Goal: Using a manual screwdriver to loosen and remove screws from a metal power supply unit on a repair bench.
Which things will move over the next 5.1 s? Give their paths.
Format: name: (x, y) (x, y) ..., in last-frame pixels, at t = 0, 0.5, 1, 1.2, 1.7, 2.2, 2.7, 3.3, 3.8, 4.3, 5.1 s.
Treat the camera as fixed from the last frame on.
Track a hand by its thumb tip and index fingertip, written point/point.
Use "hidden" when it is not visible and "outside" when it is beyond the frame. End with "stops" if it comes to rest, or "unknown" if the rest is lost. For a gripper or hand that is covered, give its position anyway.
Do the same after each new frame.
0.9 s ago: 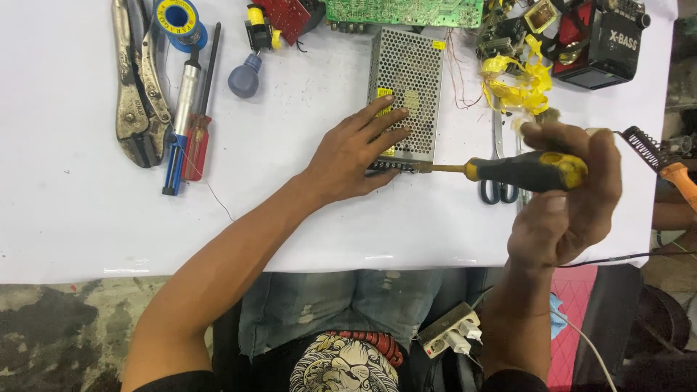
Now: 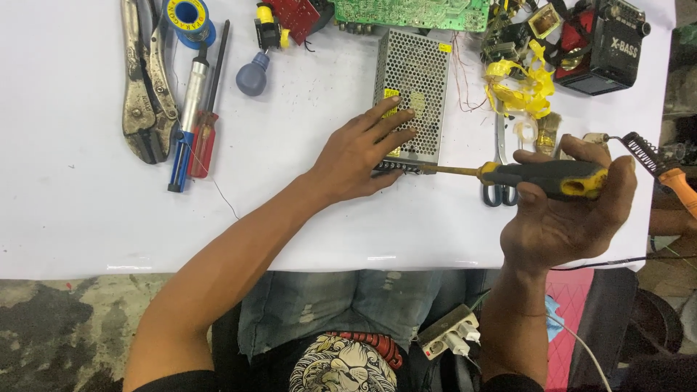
black and yellow screwdriver: (518, 176) (513, 170) (496, 157) (500, 162) (504, 153) (502, 158) (503, 166) (509, 168) (502, 165) (499, 160) (492, 166)
right hand: (532, 188)/(627, 166) (530, 178)/(614, 155) (519, 163)/(561, 126) (533, 178)/(563, 129) (575, 193)/(567, 119) (523, 162)/(570, 122) (513, 169)/(592, 132) (524, 172)/(617, 140) (509, 165)/(595, 137) (513, 166)/(591, 119) (490, 165)/(560, 138)

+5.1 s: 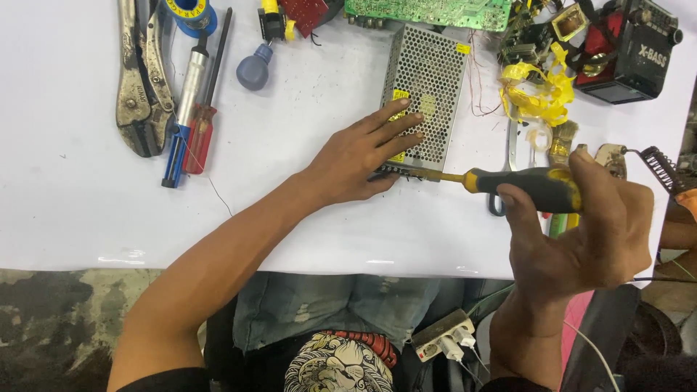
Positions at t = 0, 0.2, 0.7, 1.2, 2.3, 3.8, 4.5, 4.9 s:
black and yellow screwdriver: (503, 184) (492, 185) (508, 188) (503, 188) (510, 187) (515, 176) stops
right hand: (500, 182)/(580, 161) (494, 199)/(556, 176) (558, 216)/(617, 159) (554, 234)/(604, 152) (516, 187)/(635, 170) (554, 180)/(637, 136) (552, 184)/(637, 139) (563, 179)/(646, 138)

